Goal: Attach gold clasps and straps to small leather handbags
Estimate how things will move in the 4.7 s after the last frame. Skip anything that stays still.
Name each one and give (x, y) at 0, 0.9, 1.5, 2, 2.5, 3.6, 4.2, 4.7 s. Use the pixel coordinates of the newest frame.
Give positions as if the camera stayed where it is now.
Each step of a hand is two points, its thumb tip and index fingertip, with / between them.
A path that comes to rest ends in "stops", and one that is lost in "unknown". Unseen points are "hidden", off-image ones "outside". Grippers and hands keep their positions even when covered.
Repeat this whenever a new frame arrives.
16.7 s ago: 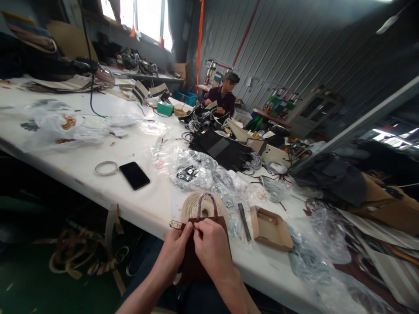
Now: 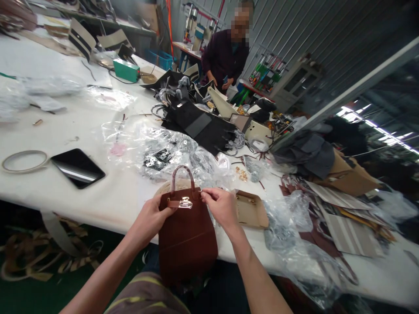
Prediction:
brown leather handbag panel with handle: (187, 234) (191, 234) (192, 236) (193, 237) (198, 239) (198, 237) (219, 235) (294, 282)
small gold clasp fitting: (200, 192) (203, 194) (203, 194) (201, 195) (213, 199) hidden hidden hidden
left hand: (180, 203)/(180, 194) (183, 206)/(182, 197) (184, 207)/(182, 198) (186, 204)/(182, 198) (190, 211)/(187, 198) (192, 206)/(190, 198) (204, 217)/(210, 203) (286, 263)/(258, 186)
right hand: (204, 193)/(200, 191) (204, 194)/(202, 192) (205, 196)/(200, 195) (202, 198)/(196, 201) (212, 204)/(215, 193) (218, 203)/(213, 194) (190, 236)/(218, 207) (369, 280)/(362, 254)

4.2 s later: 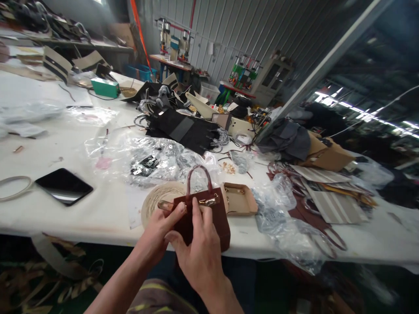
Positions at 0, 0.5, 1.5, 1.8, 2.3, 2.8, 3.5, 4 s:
brown leather handbag panel with handle: (200, 223) (258, 246) (166, 229) (164, 235) (168, 226) stops
left hand: (182, 208)/(192, 198) (226, 220)/(215, 170) (135, 204)/(142, 213) (148, 214)/(149, 222) (154, 203)/(155, 204) (156, 201)/(153, 204) (156, 202)/(156, 199) (156, 200)/(153, 195)
right hand: (175, 229)/(198, 199) (305, 229)/(306, 212) (200, 193)/(198, 186) (188, 210)/(188, 207) (183, 201)/(185, 200) (186, 201)/(190, 205) (189, 202)/(187, 195) (190, 204)/(196, 190)

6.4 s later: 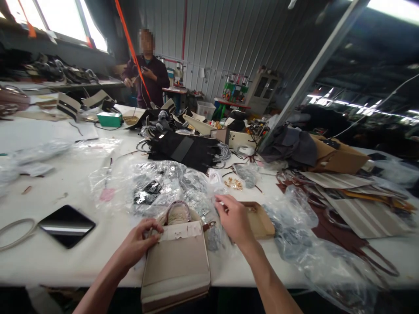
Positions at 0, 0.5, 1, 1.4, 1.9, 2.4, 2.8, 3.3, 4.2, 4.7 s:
brown leather handbag panel with handle: (177, 262) (177, 261) (178, 256) (171, 254) (174, 255) (174, 265) (170, 272) stops
small metal backing plate: hidden hidden hidden hidden (150, 189) (170, 204) (187, 241) (184, 241) (177, 239) (175, 239)
left hand: (161, 235)/(161, 235) (158, 239)/(160, 235) (156, 240)/(160, 236) (155, 241)/(160, 235) (154, 242)/(161, 228) (155, 239)/(161, 229) (162, 240)/(161, 236) (170, 245)/(174, 241) stops

